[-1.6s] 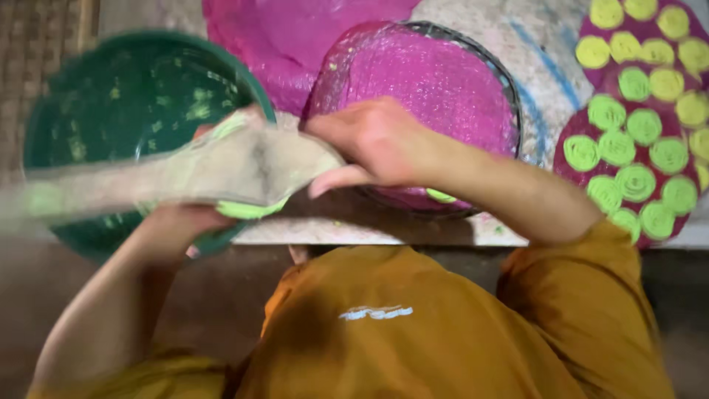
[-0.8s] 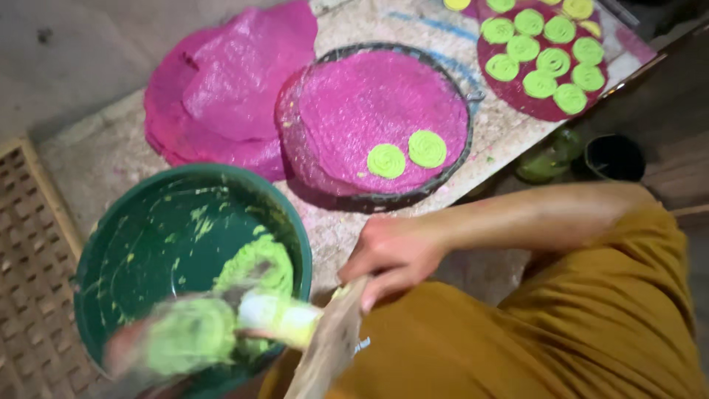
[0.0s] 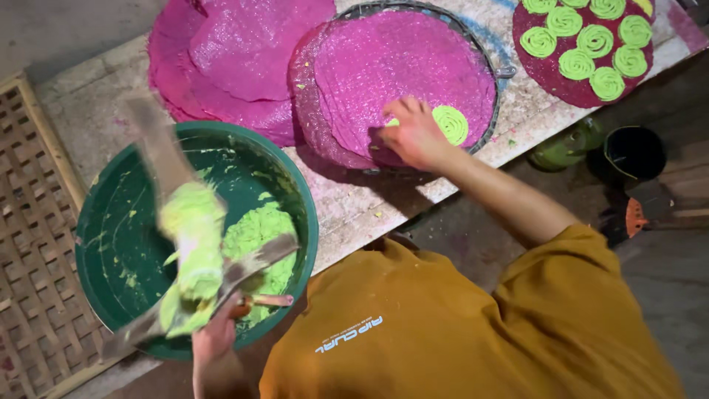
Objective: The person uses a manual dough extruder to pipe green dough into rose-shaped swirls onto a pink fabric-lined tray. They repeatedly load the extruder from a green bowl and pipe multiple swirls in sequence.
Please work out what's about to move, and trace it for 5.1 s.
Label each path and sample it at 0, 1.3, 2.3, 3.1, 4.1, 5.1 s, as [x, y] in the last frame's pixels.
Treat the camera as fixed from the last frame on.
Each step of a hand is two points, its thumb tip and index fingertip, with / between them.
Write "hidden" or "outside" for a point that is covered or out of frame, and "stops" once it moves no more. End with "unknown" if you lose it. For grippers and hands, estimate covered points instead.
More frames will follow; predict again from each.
dough extruder barrel with dark handles: [205, 301] [165, 332] [157, 323] [169, 312] [179, 290] [167, 283]
wooden-handled extruder plunger: [191, 216] [106, 284] [96, 280] [113, 268] [146, 229] [147, 216]
wooden dough spatula: [266, 300] [266, 300] [220, 278] [282, 271] [184, 273] [173, 268]
left hand: [245, 295]/[251, 273] [182, 293]/[130, 301] [174, 291]/[114, 306] [180, 284]/[126, 298] [211, 274]/[164, 254] [213, 266]/[170, 240]
right hand: [382, 140]/[378, 133] [187, 291]/[164, 268] [261, 261]/[242, 252] [317, 240]/[293, 261] [257, 224]/[238, 222] [233, 220]/[214, 215]

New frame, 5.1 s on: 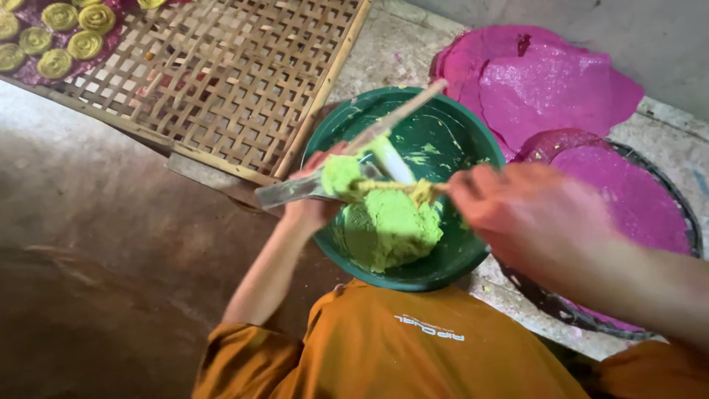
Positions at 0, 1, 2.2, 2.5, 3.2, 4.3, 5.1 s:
dough extruder barrel with dark handles: [336, 180] [331, 141] [552, 307] [626, 339] [708, 261] [612, 257] [609, 254]
wooden-handled extruder plunger: [377, 133] [359, 70] outside outside outside [658, 252] [655, 250]
wooden dough spatula: [408, 188] [392, 162] [328, 218] stops
left hand: [369, 202]/[367, 159] [352, 142]/[344, 112] [583, 337]/[592, 315] [651, 353]/[664, 333] [520, 198]/[523, 182] [569, 178]/[600, 173] [565, 165]/[593, 167]
right hand: [469, 203]/[460, 187] [420, 202]/[412, 173] outside outside [687, 345]/[676, 298] [683, 283]/[634, 310] [683, 285]/[644, 310]

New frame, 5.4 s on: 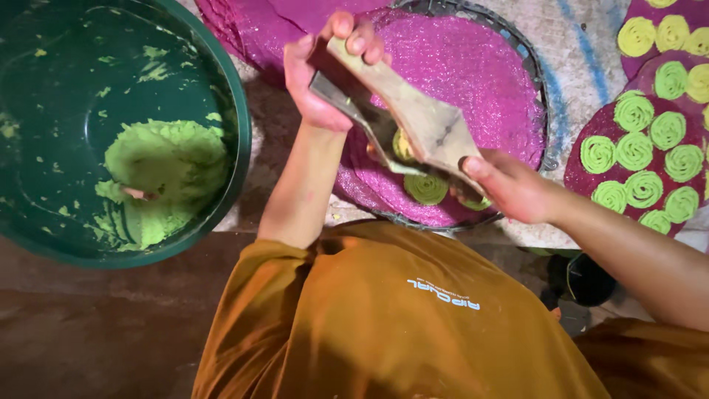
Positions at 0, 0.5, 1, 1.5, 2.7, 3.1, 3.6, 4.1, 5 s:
dough extruder barrel with dark handles: [393, 144] [412, 128] [427, 156] [406, 116] [369, 102] [370, 113] [427, 107] [497, 131] [513, 135]
wooden-handled extruder plunger: [435, 131] [454, 117] [467, 138] [446, 99] [413, 87] [415, 104] [477, 103] [542, 148] [556, 149]
left hand: [309, 41]/[341, 37] [330, 23]/[365, 24] [348, 51]/[383, 51] outside/[357, 8] outside [329, 112]/[325, 82] [337, 172]/[340, 160] [388, 181]/[388, 157] [388, 166]/[400, 156]
right hand: [473, 162]/[455, 187] [486, 150]/[468, 165] [505, 164]/[487, 200] [479, 133]/[468, 147] [454, 119]/[438, 131] [456, 141]/[431, 136] [509, 159]/[462, 145] [553, 199]/[498, 169] [559, 201]/[506, 173]

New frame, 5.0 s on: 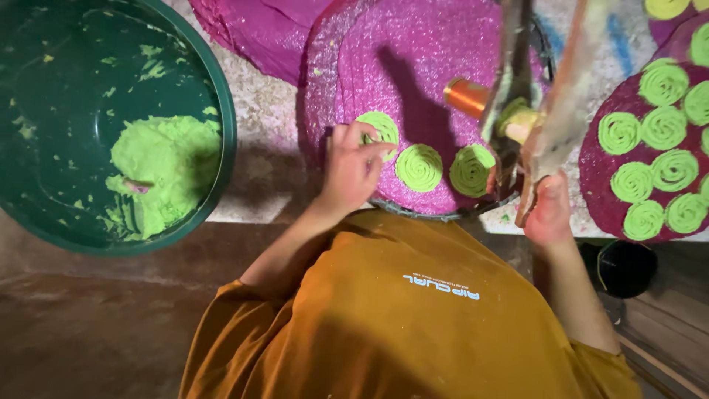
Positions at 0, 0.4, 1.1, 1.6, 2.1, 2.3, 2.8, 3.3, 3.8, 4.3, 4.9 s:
dough extruder barrel with dark handles: [506, 114] [407, 108] [368, 49] [372, 44] [391, 33] [364, 44] [400, 30] [363, 64] [433, 30] [442, 16] [474, 1]
wooden-handled extruder plunger: [554, 127] [451, 82] [397, 25] [400, 17] [422, 4] [392, 17] outside [394, 39] [473, 7] [477, 4] outside
left hand: [380, 152]/[391, 141] outside outside outside outside outside outside outside outside [414, 40]/outside [408, 24]/[413, 7]
right hand: [553, 184]/[503, 156] [485, 102]/[465, 135] [436, 48]/[443, 76] [441, 37]/[446, 69] [461, 24]/[464, 57] [432, 39]/[439, 76] [470, 21]/[471, 54] [435, 55]/[443, 98] [511, 33]/[503, 69] [499, 25]/[487, 59] [532, 11]/[492, 53]

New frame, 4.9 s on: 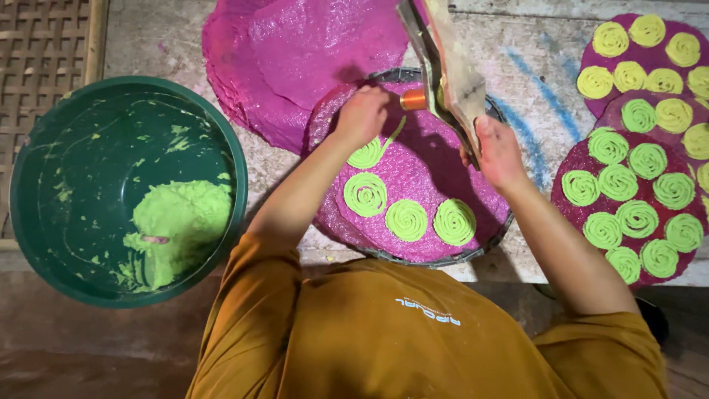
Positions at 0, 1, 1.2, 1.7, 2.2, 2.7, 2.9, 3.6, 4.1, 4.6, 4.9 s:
dough extruder barrel with dark handles: [435, 94] [510, 134] [521, 142] [540, 154] [459, 139] [457, 187] [506, 221] [309, 261] [240, 365] [24, 314] [31, 273]
wooden-handled extruder plunger: [465, 86] [542, 136] [551, 148] [571, 159] [491, 136] [487, 200] [536, 241] [318, 293] [273, 384] [136, 243] [19, 201]
round tray lined with pink fabric: [412, 168] [412, 168] [412, 168] [412, 168] [412, 168] [401, 175] [401, 176] [402, 157] stops
left hand: [389, 109]/[392, 98] [349, 123]/[352, 127] [344, 125]/[348, 121] [301, 129]/[300, 87] [227, 178]/[223, 164] [313, 191]/[324, 171] [296, 180]/[305, 170] [321, 276]/[323, 241] [246, 350]/[271, 321] [18, 345]/[79, 304] [78, 258]/[48, 243]
right hand: [478, 100]/[455, 129] [552, 171]/[503, 163] [559, 177]/[510, 171] [579, 194]/[530, 178] [508, 170]/[456, 171] [481, 253]/[436, 231] [514, 287]/[474, 253] [375, 316]/[372, 267] [307, 394]/[309, 351] [160, 190]/[141, 185] [134, 238]/[135, 211]

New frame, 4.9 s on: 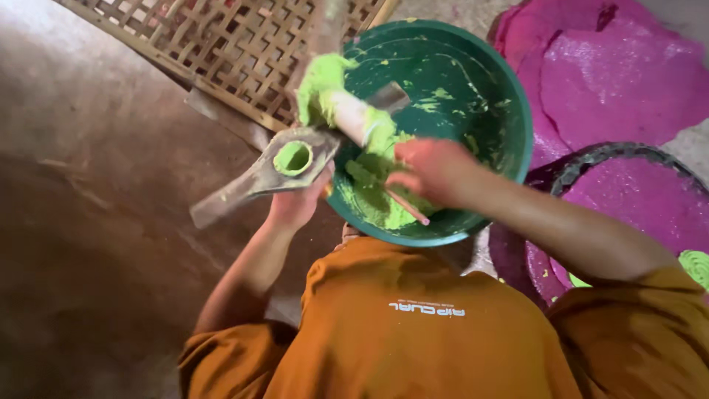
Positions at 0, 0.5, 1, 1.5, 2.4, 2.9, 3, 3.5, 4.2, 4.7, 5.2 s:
dough extruder barrel with dark handles: [292, 160] [320, 156] [320, 156] [316, 147] [354, 142] [336, 125] [335, 130] [346, 131] [348, 103] [359, 83] [305, 86]
wooden-handled extruder plunger: [327, 94] [330, 91] [329, 92] [320, 81] [391, 91] [368, 70] [385, 70] [390, 81] [390, 23] [389, 3] [381, 58]
wooden dough spatula: [405, 206] [404, 204] [403, 202] [376, 182] [407, 159] [411, 147] [407, 132] [402, 151] [378, 72] [399, 96] [463, 38]
left hand: [333, 168]/[321, 142] [340, 138]/[318, 109] [334, 135]/[318, 108] [345, 133]/[310, 97] [374, 157]/[362, 88] [358, 131]/[366, 92] [361, 129]/[375, 91] [361, 148]/[361, 85] [365, 89]/[350, 48] [380, 81]/[357, 18] [324, 125]/[341, 106]
right hand: [395, 182]/[407, 158] [403, 155]/[401, 155] [438, 222]/[416, 207] [414, 198]/[403, 188] [479, 193]/[461, 175] [478, 181]/[463, 161] [496, 165]/[479, 145] [469, 184]/[458, 162] [422, 137]/[418, 95] [419, 146]/[419, 117] [514, 74]/[513, 55]

